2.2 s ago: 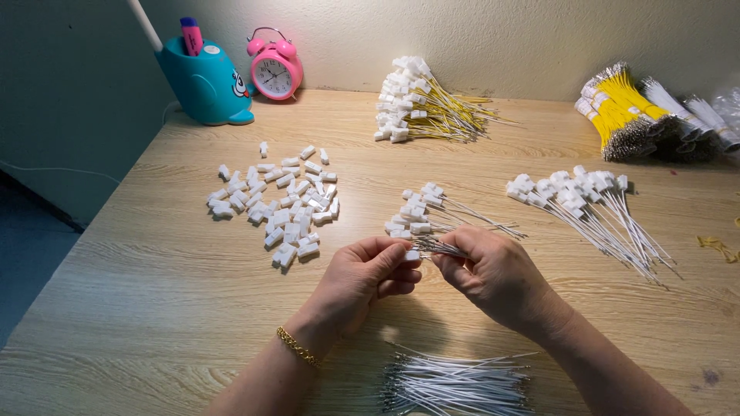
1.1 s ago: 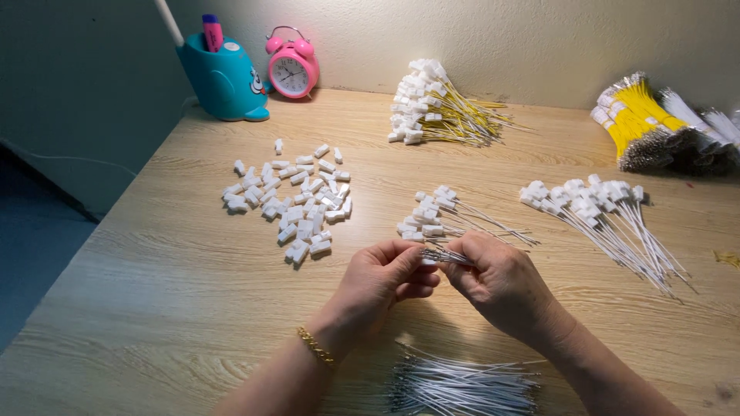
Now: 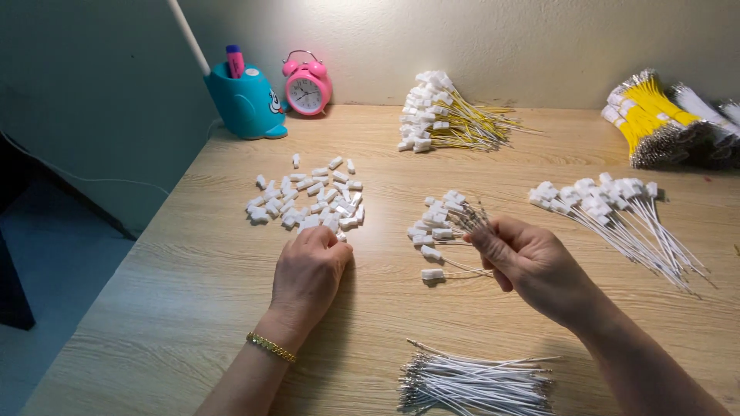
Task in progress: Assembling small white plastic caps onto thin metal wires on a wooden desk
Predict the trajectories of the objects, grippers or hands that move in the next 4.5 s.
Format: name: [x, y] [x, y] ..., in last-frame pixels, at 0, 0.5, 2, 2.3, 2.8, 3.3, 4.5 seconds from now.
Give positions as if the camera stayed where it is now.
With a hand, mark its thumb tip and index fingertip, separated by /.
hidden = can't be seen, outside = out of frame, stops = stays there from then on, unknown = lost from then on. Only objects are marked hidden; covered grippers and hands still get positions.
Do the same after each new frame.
bundle of thin white wires: [480, 226] [459, 255] [485, 232] [485, 233] [474, 239] [467, 236] [474, 233]
small white plastic cap: [341, 237] hidden [437, 249] [438, 248] [444, 253] [426, 242] hidden
left hand: [346, 255]/[342, 260] [404, 249]/[407, 239] [429, 248]/[438, 239] [428, 247]/[438, 241] [435, 251]/[441, 246] [427, 247]/[422, 233] [450, 243]/[454, 246]
right hand: [480, 233]/[482, 258] [451, 260]/[450, 275] [470, 250]/[474, 258] [470, 248]/[471, 256] [463, 253]/[492, 270] [461, 244]/[459, 257] [466, 248]/[470, 272]

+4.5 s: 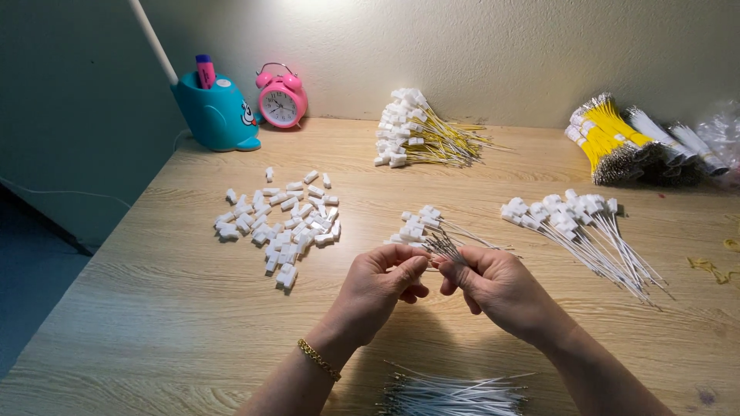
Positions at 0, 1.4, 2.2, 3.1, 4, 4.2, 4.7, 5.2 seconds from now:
bundle of thin white wires: [449, 250] [456, 256] [435, 256] [442, 256] [452, 258] [451, 258] [451, 250] [449, 249]
small white plastic cap: [421, 262] [415, 258] [405, 270] hidden hidden hidden hidden hidden
left hand: [424, 260]/[429, 263] [404, 250]/[406, 257] [374, 256]/[358, 232] [352, 283]/[359, 266] [414, 268]/[421, 258] [409, 261]/[415, 253] [419, 268]/[421, 268] [417, 269]/[420, 271]
right hand: [441, 265]/[445, 290] [447, 269]/[465, 285] [435, 274]/[450, 289] [438, 268]/[445, 285] [440, 268]/[447, 281] stops

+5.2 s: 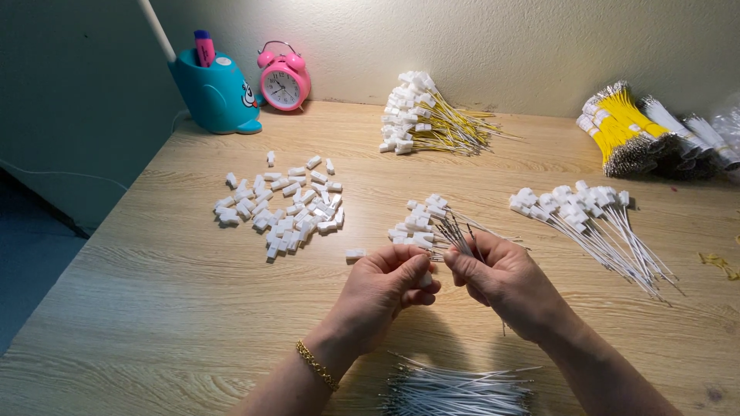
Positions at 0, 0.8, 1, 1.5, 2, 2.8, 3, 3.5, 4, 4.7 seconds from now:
bundle of thin white wires: [458, 239] [463, 239] [464, 241] [462, 248] [457, 251] [459, 225] [477, 218] [442, 253] [446, 246] [458, 249]
small white plastic cap: [425, 278] [415, 257] [418, 257] [420, 259] [426, 264] [410, 256] [410, 256] hidden hidden hidden
left hand: [425, 258]/[427, 261] [418, 268]/[423, 240] [414, 262]/[423, 240] [415, 259]/[426, 249] [418, 261]/[424, 251] [360, 254]/[353, 232] [368, 261]/[365, 252] [425, 259]/[429, 255] stops
right hand: [449, 255]/[458, 270] [452, 258]/[452, 266] [452, 256]/[459, 269] [458, 268]/[461, 275] [455, 266]/[457, 276] [457, 238]/[458, 256] [469, 222]/[468, 242] [440, 257]/[448, 279] [444, 254]/[443, 271] [434, 261]/[440, 269]

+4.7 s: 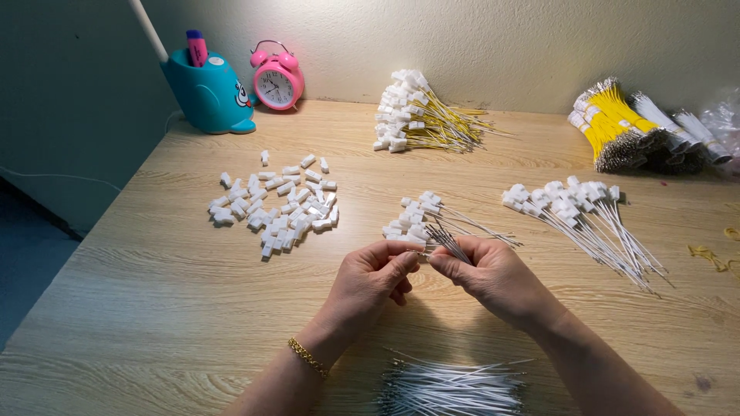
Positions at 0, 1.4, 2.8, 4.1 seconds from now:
bundle of thin white wires: [450, 244] [461, 234] [442, 245] [436, 253]
left hand: [418, 255]/[421, 250] [418, 257]/[421, 234] [407, 233]/[406, 246] [420, 245]/[423, 253]
right hand: [427, 256]/[433, 264] [448, 247]/[464, 267] [439, 254]/[444, 265] [430, 261]/[433, 273]

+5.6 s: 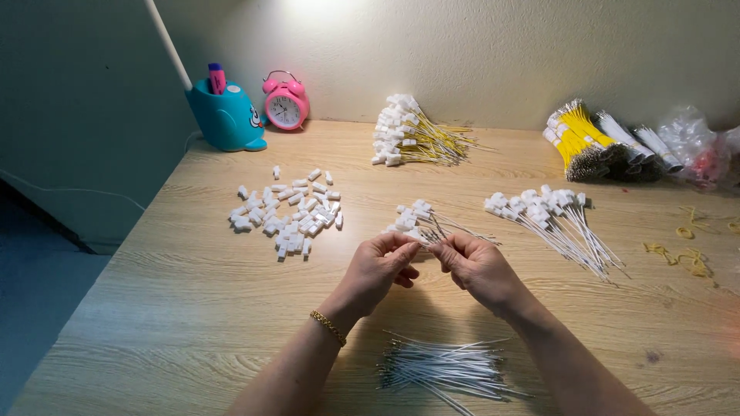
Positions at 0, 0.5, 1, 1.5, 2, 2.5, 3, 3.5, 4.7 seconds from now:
bundle of thin white wires: [441, 235] [446, 242] [447, 238] [448, 239] [445, 243] [444, 244] [442, 244] [440, 250] [433, 249]
left hand: [418, 244]/[421, 245] [411, 252]/[415, 237] [417, 257]/[419, 254] [410, 260]/[413, 237] [407, 256]/[411, 246] [404, 255]/[409, 247] [406, 256]/[410, 247] [406, 254]/[409, 247] [403, 253]/[404, 250]
right hand: [433, 245]/[438, 260] [435, 254]/[439, 259] [432, 245]/[436, 257] [437, 249]/[441, 256] [441, 255]/[441, 261] [443, 258]/[446, 261] [440, 255]/[442, 258] [438, 256]/[437, 257] [430, 256]/[443, 268]

